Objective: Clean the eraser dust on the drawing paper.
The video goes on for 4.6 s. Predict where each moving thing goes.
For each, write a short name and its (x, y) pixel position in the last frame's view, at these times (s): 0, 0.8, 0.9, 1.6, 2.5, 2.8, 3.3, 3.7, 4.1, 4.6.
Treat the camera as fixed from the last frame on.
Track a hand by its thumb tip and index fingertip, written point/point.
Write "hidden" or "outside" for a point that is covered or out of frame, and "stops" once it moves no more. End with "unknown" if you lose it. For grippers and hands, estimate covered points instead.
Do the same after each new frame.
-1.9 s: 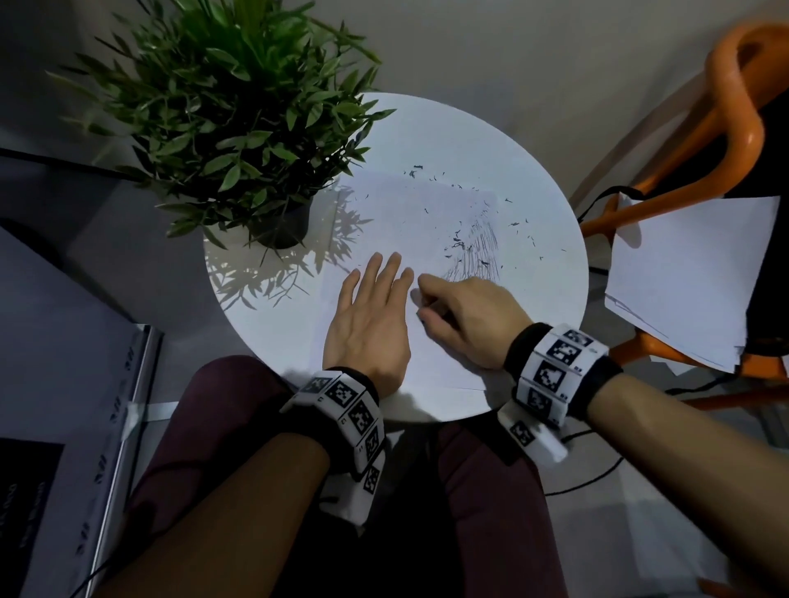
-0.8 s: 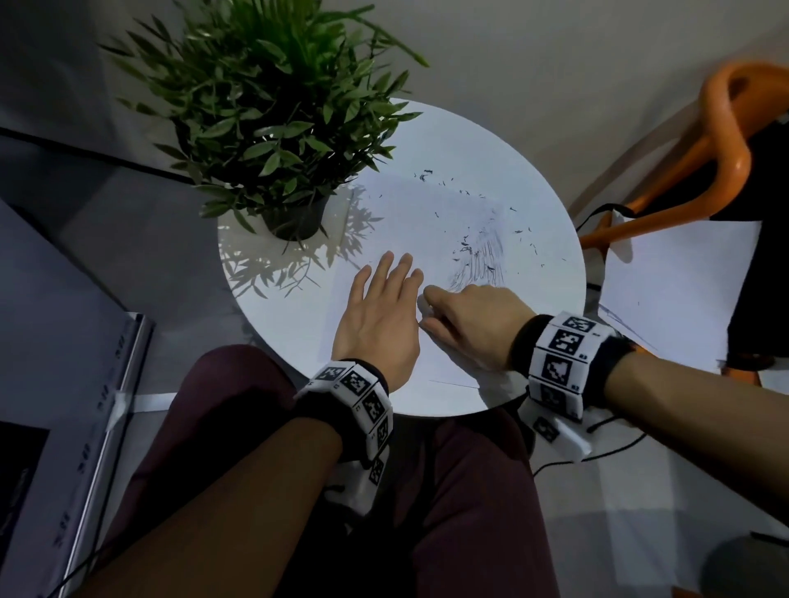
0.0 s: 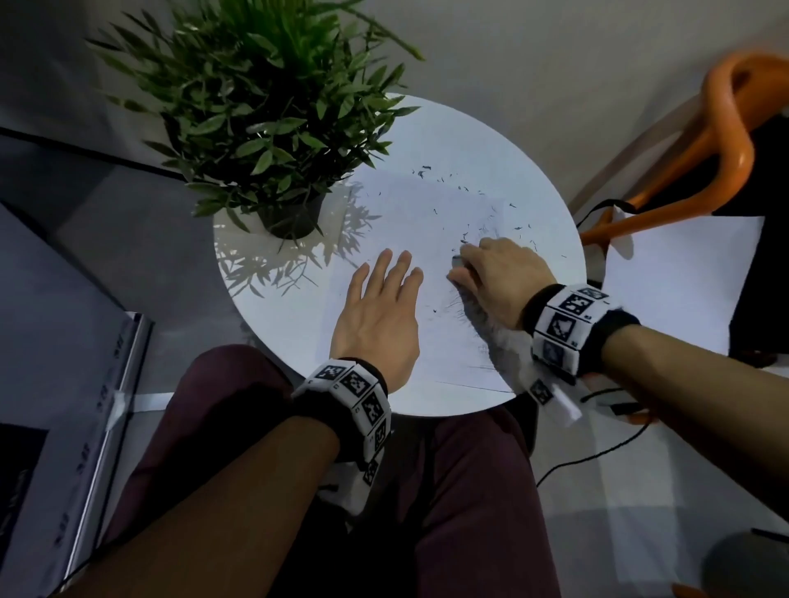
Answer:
small white eraser: (457, 261) (467, 247) (466, 251) (461, 264) (477, 288) (508, 205) (513, 204) (506, 195) (484, 194) (461, 205)
drawing paper with pencil marks: (417, 277) (414, 274) (416, 279) (421, 277) (417, 279) (418, 281) (418, 283) (418, 284) (417, 292) (418, 302)
left hand: (403, 310)/(415, 257) (401, 309)/(420, 255) (389, 319)/(444, 266) (393, 321)/(454, 297) (382, 309)/(424, 295) (378, 311)/(414, 284) (377, 309)/(410, 279) (377, 309)/(409, 277) (373, 316)/(405, 284) (370, 318)/(399, 310)
right hand: (451, 269)/(466, 271) (463, 254)/(477, 257) (464, 256)/(479, 263) (459, 271)/(476, 276) (476, 274)/(475, 310) (517, 196)/(502, 213) (517, 196)/(504, 213) (511, 188)/(497, 204) (486, 192)/(471, 204) (463, 197)/(450, 217)

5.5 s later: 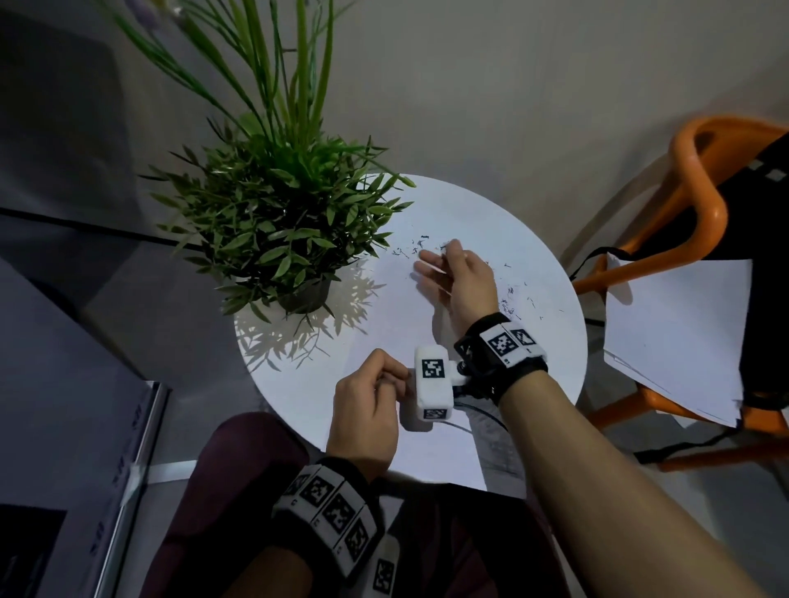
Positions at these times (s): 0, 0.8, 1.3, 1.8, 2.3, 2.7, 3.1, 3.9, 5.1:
small white eraser: (445, 248) (495, 371) (499, 365) (489, 319) (531, 339) (518, 374) (480, 378) (477, 333) hidden
drawing paper with pencil marks: (425, 363) (429, 361) (430, 362) (428, 365) (436, 364) (434, 346) (432, 346) (431, 344) (427, 340)
left hand: (382, 378)/(406, 381) (338, 363)/(355, 339) (399, 417)/(369, 352) (404, 436)/(369, 347) (401, 440)/(369, 350) (455, 418)/(437, 350) (478, 422)/(433, 345) (478, 422)/(423, 337) (470, 408)/(419, 326)
right hand: (451, 243)/(438, 256) (484, 361)/(482, 389) (485, 356)/(483, 382) (497, 315)/(478, 328) (541, 331)/(522, 347) (521, 361)/(516, 387) (464, 381)/(480, 397) (471, 339)/(488, 342) (439, 375)/(448, 365)

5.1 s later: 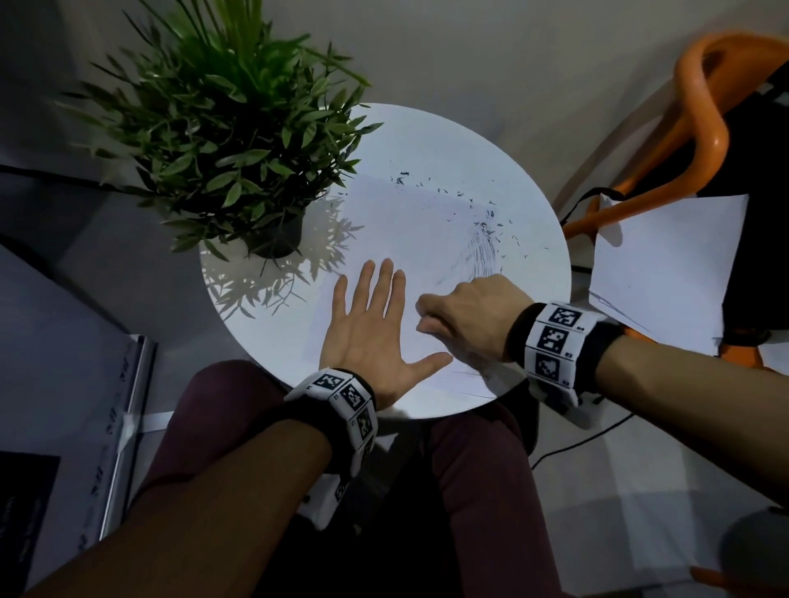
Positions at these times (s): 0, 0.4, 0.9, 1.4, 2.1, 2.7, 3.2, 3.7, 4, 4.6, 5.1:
small white eraser: hidden hidden hidden hidden hidden hidden (407, 309) (442, 295) (462, 287) (445, 303) (470, 321)
left hand: (448, 347)/(398, 267) (449, 347)/(398, 267) (450, 348)/(396, 266) (450, 347)/(396, 266) (451, 347)/(391, 265) (451, 348)/(388, 265) (451, 348)/(389, 265) (451, 347)/(401, 263) (456, 350)/(422, 272) (459, 377)/(438, 274) (460, 379)/(438, 275)
right hand: (417, 316)/(428, 307) (410, 306)/(425, 301) (421, 273)/(437, 270) (448, 245)/(466, 252) (412, 297)/(428, 294) (420, 276)/(436, 276) (404, 312)/(419, 315) (455, 280)/(460, 289) (462, 297)/(472, 297) (448, 312)/(460, 314) (471, 310)/(474, 319)

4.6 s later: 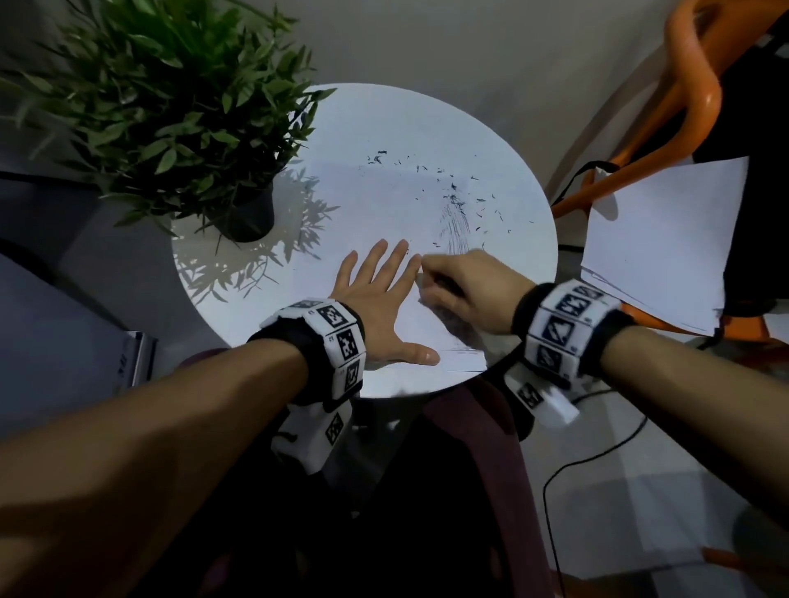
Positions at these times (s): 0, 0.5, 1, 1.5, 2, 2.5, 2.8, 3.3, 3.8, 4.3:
small white eraser: (422, 280) (448, 298) (442, 286) (441, 275) (430, 271) (428, 277) (427, 281) (424, 288) (437, 299) (431, 283)
right hand: (425, 290)/(437, 291) (449, 287)/(452, 296) (444, 281)/(448, 283) (440, 279)/(441, 275) (424, 266)/(440, 270) (426, 282)/(435, 288) (422, 267)/(435, 271) (424, 298)/(437, 302) (439, 311)/(457, 313) (431, 291)/(445, 295)

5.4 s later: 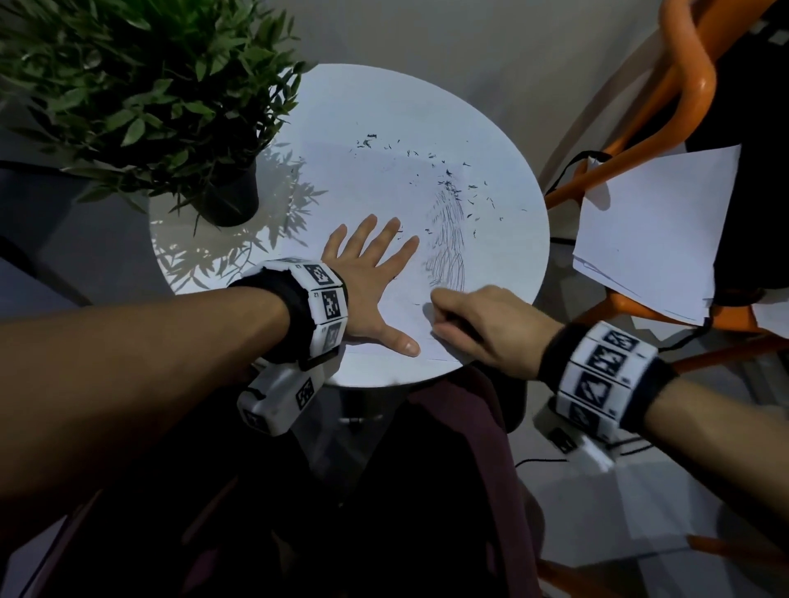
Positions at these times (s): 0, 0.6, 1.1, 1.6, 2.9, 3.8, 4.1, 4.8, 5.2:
small white eraser: (432, 312) (424, 298) (421, 299) (427, 317) hidden hidden hidden (411, 319) (422, 323)
right hand: (435, 325)/(453, 324) (428, 309)/(441, 311) (420, 309)/(434, 311) (412, 324)/(426, 321) (459, 246)/(456, 257) (445, 224)/(448, 239) (431, 242)/(440, 256) (415, 335)/(430, 331) (411, 327)/(423, 323)

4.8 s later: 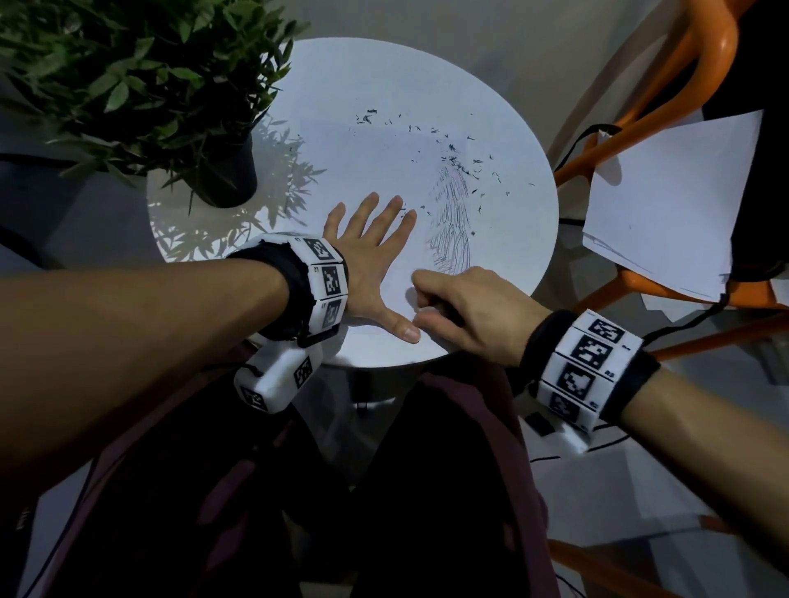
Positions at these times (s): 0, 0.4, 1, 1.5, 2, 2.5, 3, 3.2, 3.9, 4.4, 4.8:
small white eraser: (415, 297) (427, 301) (458, 261) (457, 277) (453, 286) (437, 293) (438, 296) (440, 277) (440, 279) hidden hidden
drawing paper with pencil marks: (376, 222) (376, 223) (377, 223) (372, 217) (355, 230) (352, 229) (360, 225) (359, 226) (368, 216) stops
left hand: (421, 337)/(413, 210) (423, 341)/(415, 209) (418, 340)/(413, 211) (412, 330)/(417, 213) (416, 300)/(396, 254) (445, 315)/(407, 254) (453, 316)/(418, 240) (454, 314)/(419, 240) (421, 235)/(428, 191) (436, 261)/(428, 197) (436, 255)/(432, 196)
right hand: (420, 313)/(435, 309) (415, 305)/(428, 301) (458, 275)/(469, 276) (457, 264)/(461, 274) (441, 279)/(446, 287) (426, 292)/(434, 294) (423, 307)/(432, 303) (426, 279)/(438, 279) (436, 267)/(444, 270) (439, 272)/(450, 269) (430, 272)/(437, 271)

